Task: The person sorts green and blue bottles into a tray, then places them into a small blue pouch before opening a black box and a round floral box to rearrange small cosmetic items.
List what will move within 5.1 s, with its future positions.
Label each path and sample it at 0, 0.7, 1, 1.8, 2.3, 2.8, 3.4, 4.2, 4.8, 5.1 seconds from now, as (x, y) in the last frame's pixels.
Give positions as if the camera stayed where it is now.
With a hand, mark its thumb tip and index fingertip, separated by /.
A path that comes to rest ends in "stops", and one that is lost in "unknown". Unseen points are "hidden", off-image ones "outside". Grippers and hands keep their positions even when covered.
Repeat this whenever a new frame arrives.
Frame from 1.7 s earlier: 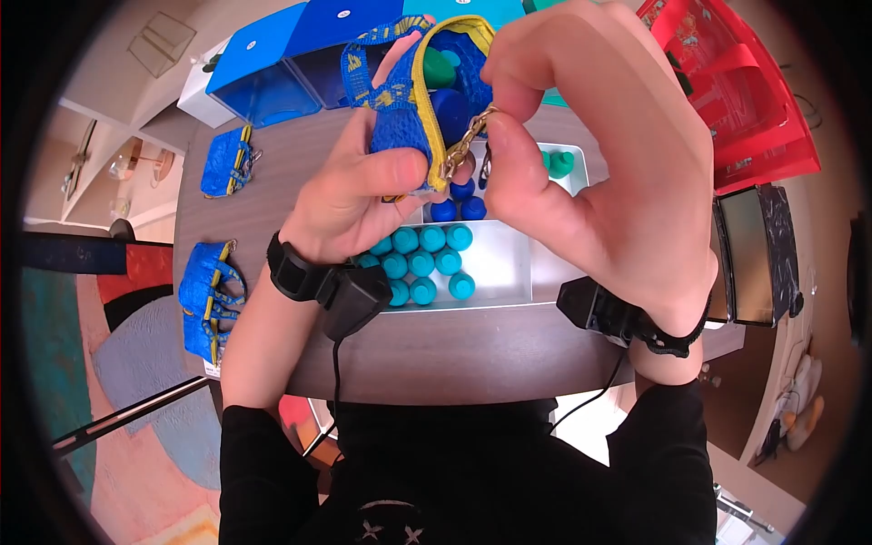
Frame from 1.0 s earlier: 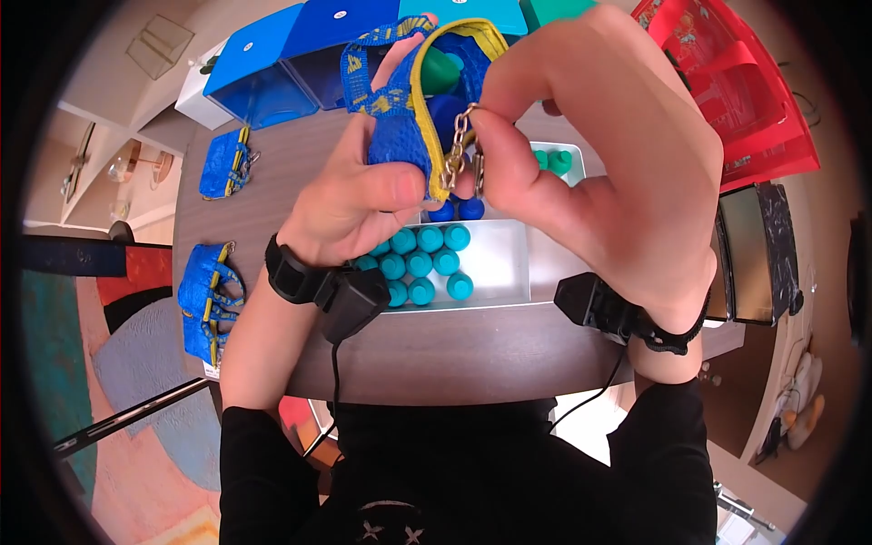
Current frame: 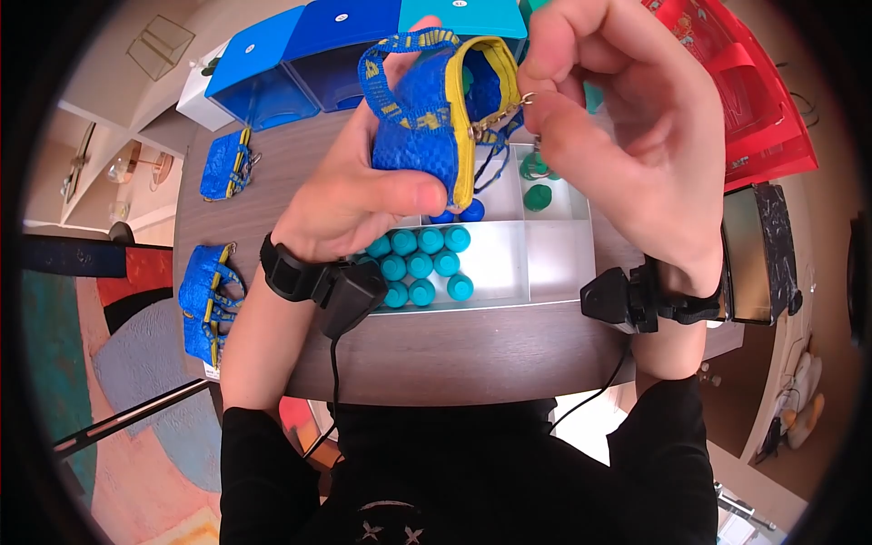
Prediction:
small blue pouch with yellow zipper: (436, 125) (458, 164) (475, 182) (178, 231) (194, 245) (196, 234) stops
small blue pouch with yellow zipper: (226, 165) (226, 165) (226, 165) (226, 165) (226, 165) (229, 155) (203, 149) (483, 23) (453, 65) (430, 55)
left hand: (443, 205)/(430, 45) (452, 291)/(456, 46) (433, 238)/(472, 64) (190, 229)/(178, 156) (203, 211)/(188, 177) (246, 168)/(235, 124) (199, 141)/(201, 117) (404, 39)/outside (436, 84)/(457, 25) (431, 85)/(430, 34)
right hand: (538, 107)/(555, 77) (580, 27)/(598, 20) (549, 50)/(559, 31) (509, 155)/(511, 127) (519, 149)/(508, 115) (583, 130)/(592, 110) (560, 127)/(557, 113) (457, 115)/outside (447, 128)/(483, 61) (444, 122)/(474, 92)

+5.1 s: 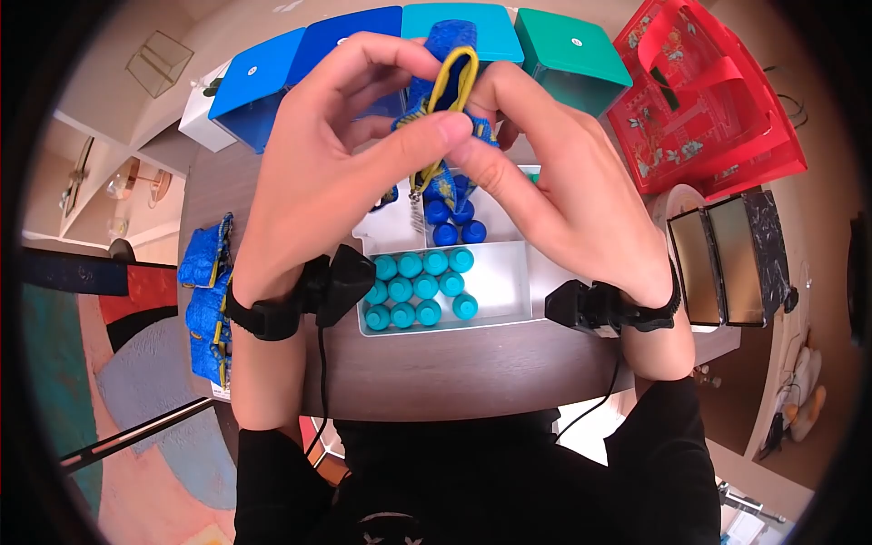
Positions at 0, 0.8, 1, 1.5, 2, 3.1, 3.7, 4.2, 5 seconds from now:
small blue pouch with yellow zipper: (444, 95) (436, 128) (411, 140) (436, 143) (400, 107) (386, 100) (392, 104) (413, 116) (442, 129)
small teal bottle: (461, 259) (461, 259) (461, 259) (461, 259) (461, 259) hidden hidden (465, 262) (443, 118)
left hand: (443, 123)/(440, 70) (407, 146)/(436, 52) (410, 126)/(427, 70) (428, 134)/(448, 79) (405, 133)/(407, 51) (400, 118)/(389, 53) (406, 122)/(395, 52) (428, 132)/(417, 64) (431, 131)/(459, 106)
right hand: (456, 158)/(482, 127) (500, 116)/(514, 108) (484, 144)/(473, 102) (473, 169)/(460, 152) (481, 203)/(465, 184) (477, 295)/(476, 295) (474, 293)/(470, 287) (509, 272)/(503, 262) (493, 131)/(481, 114)

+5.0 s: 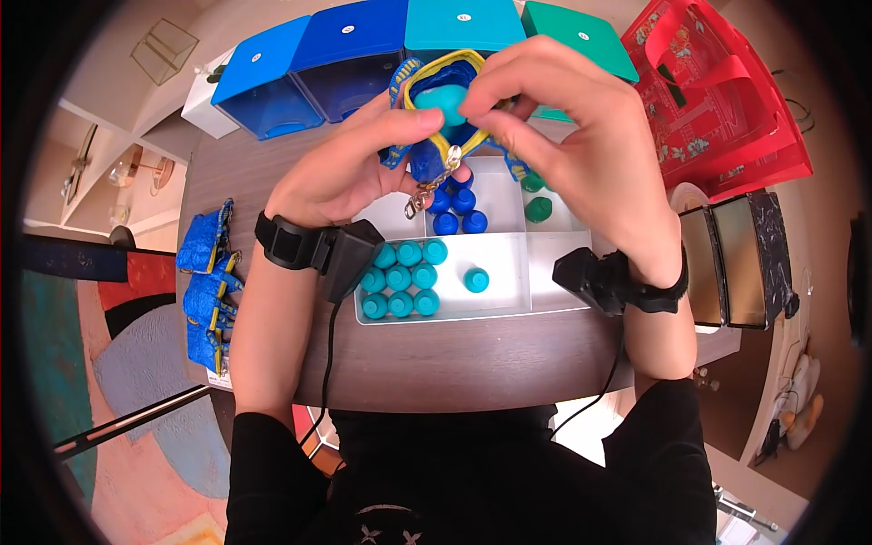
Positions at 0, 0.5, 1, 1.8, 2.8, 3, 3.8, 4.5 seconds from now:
small blue pouch with yellow zipper: (440, 114) (445, 125) (442, 139) (462, 129) (452, 114) (459, 108) (464, 93) (479, 77)
small teal bottle: (443, 105) (460, 116) (451, 111) (494, 114) (499, 134) (511, 144) (499, 122) (501, 82)
small teal bottle: hidden hidden (432, 156) (463, 135) hidden hidden hidden hidden
left hand: (429, 115)/(460, 93) (413, 128)/(454, 85) (412, 94)/(464, 71) (433, 89)/(478, 75) (413, 62)/(461, 70) (414, 57)/(465, 63) (374, 50)/(458, 45) (413, 89)/(446, 70)
right hand: (492, 117)/(480, 99) (486, 116)/(484, 77) (488, 114)/(493, 95) (497, 134)/(496, 96) (493, 136)/(490, 103) (498, 134)/(495, 108) (483, 132)/(485, 87) (486, 110)/(499, 65)

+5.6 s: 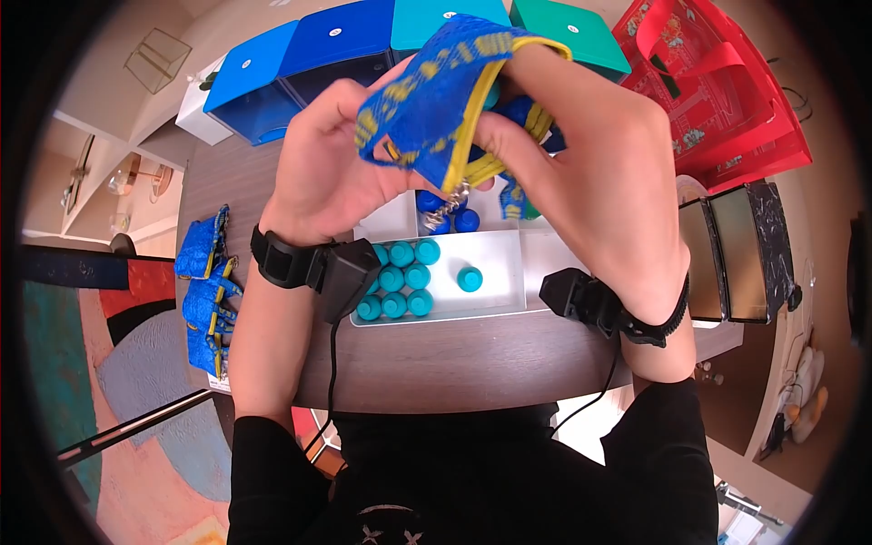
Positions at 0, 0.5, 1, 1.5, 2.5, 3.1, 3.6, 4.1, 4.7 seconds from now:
small blue pouch with yellow zipper: (450, 102) (447, 137) (384, 72) (388, 76) (432, 128) (457, 130) (441, 145) (392, 103) (378, 91)
small teal bottle: (490, 95) (429, 78) (384, 70) (388, 75) (439, 116) hidden hidden (388, 107) (374, 96)
small teal bottle: hidden hidden (376, 100) (379, 106) (425, 150) hidden hidden (374, 142) (364, 131)
small teal bottle: (469, 278) (469, 278) hidden hidden (481, 70) hidden hidden (409, 72) (393, 61)
left hand: (375, 78)/(456, 63) (385, 82)/(448, 69) (339, 58)/(396, 60) (344, 64)/(401, 64) (384, 85)/(449, 83) (407, 84)/(474, 88) (395, 90)/(458, 89) (354, 62)/(429, 69) (336, 55)/(410, 60)
right hand: (494, 128)/(499, 87) (493, 115)/(485, 90) (474, 270)/(463, 258) (470, 281)/(464, 264) (489, 127)/(493, 79) (500, 108)/(495, 82) (492, 146)/(484, 117) (541, 191)/(545, 167) (544, 206)/(543, 188)

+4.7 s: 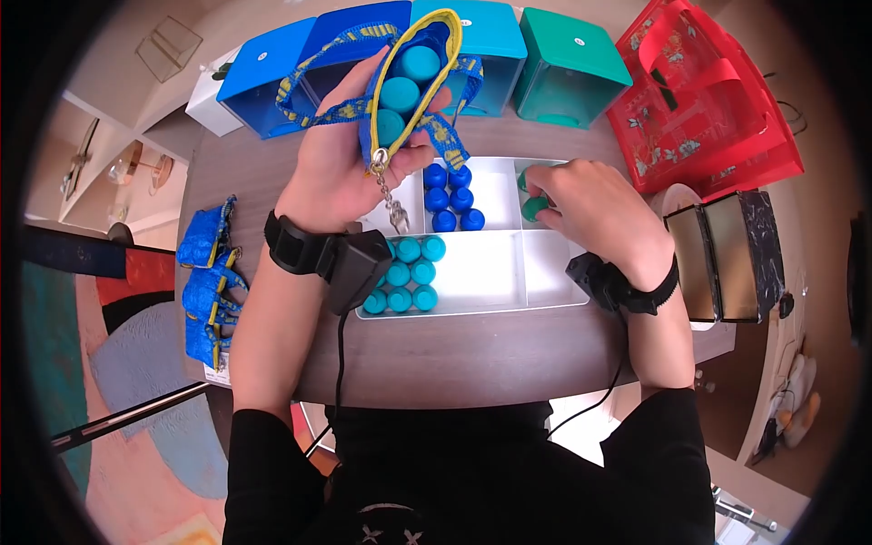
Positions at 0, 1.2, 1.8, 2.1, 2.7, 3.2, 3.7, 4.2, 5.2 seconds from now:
small blue pouch with yellow zipper: (403, 90) (413, 95) (401, 129) (406, 127) (479, 169) (476, 155) (409, 91) (419, 100) (473, 154)
small teal bottle: (399, 94) (408, 101) (405, 123) (406, 122) hidden hidden (407, 95) (419, 104) hidden
small teal bottle: (387, 127) (395, 132) (377, 162) (382, 162) hidden hidden (391, 125) (401, 135) hidden
small teal bottle: (420, 63) (429, 69) (434, 88) (439, 88) hidden hidden (421, 62) (435, 70) hidden
small green bottle: (534, 208) hidden hidden hidden hidden (512, 212) (496, 221) (508, 202) (550, 134)
small dark blue bottle: (471, 219) (471, 219) (471, 219) (471, 219) (471, 219) (471, 219) (471, 219) (475, 219) (512, 164)
left hand: (366, 52)/(435, 63) (377, 57)/(448, 68) (431, 103)/(462, 73) (433, 112)/(457, 88) (451, 106)/(505, 99) (437, 88)/(485, 97) (369, 56)/(434, 59) (383, 64)/(448, 69) (458, 110)/(502, 121)
right hand: (548, 209)/(548, 191) (504, 219)/(476, 207) (503, 217)/(480, 205) (504, 217)/(483, 204) (517, 191)/(518, 171) (537, 182)/(539, 165) (515, 220)/(491, 200) (507, 219)/(479, 198) (570, 168)/(545, 147)

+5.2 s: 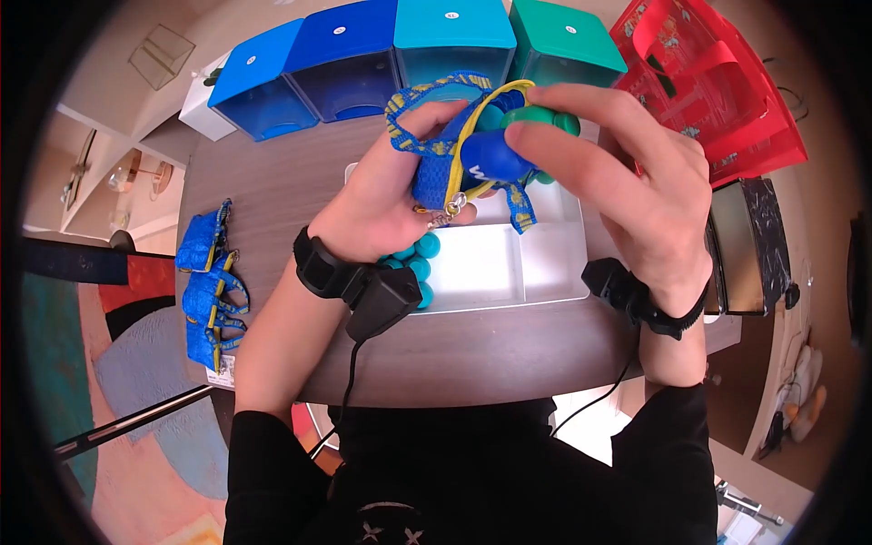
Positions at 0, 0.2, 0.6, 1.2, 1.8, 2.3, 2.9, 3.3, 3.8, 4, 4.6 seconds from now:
small blue pouch with yellow zipper: (461, 147) (466, 155) (463, 158) (457, 149) (464, 157) (479, 173) (488, 176) (477, 173) (483, 176) (483, 168) (480, 168)
small green bottle: (534, 121) (540, 118) (521, 121) (491, 127) (519, 140) (537, 149) (538, 151) (541, 151) (527, 150) (529, 142) (521, 140)
small dark blue bottle: (495, 155) (504, 152) (482, 172) (473, 158) (493, 152) (512, 157) (499, 157) (506, 166) (497, 183) (504, 175) (489, 176)
left hand: (443, 102)/(490, 112) (459, 101)/(498, 122) (450, 102)/(496, 123) (436, 96)/(489, 112) (452, 104)/(501, 121) (468, 109)/(516, 130) (462, 112)/(513, 133) (455, 108)/(505, 127) (469, 103)/(519, 118) (470, 108)/(509, 120) (443, 102)/(503, 120)
right hand: (559, 156)/(530, 136) (565, 156)/(537, 132) (527, 179)/(496, 153) (529, 171)/(521, 135) (544, 143)/(538, 115) (534, 172)/(545, 138) (537, 174)/(538, 132) (536, 183)/(534, 136) (548, 169)/(541, 127) (567, 150)/(554, 119) (561, 135)/(558, 106)

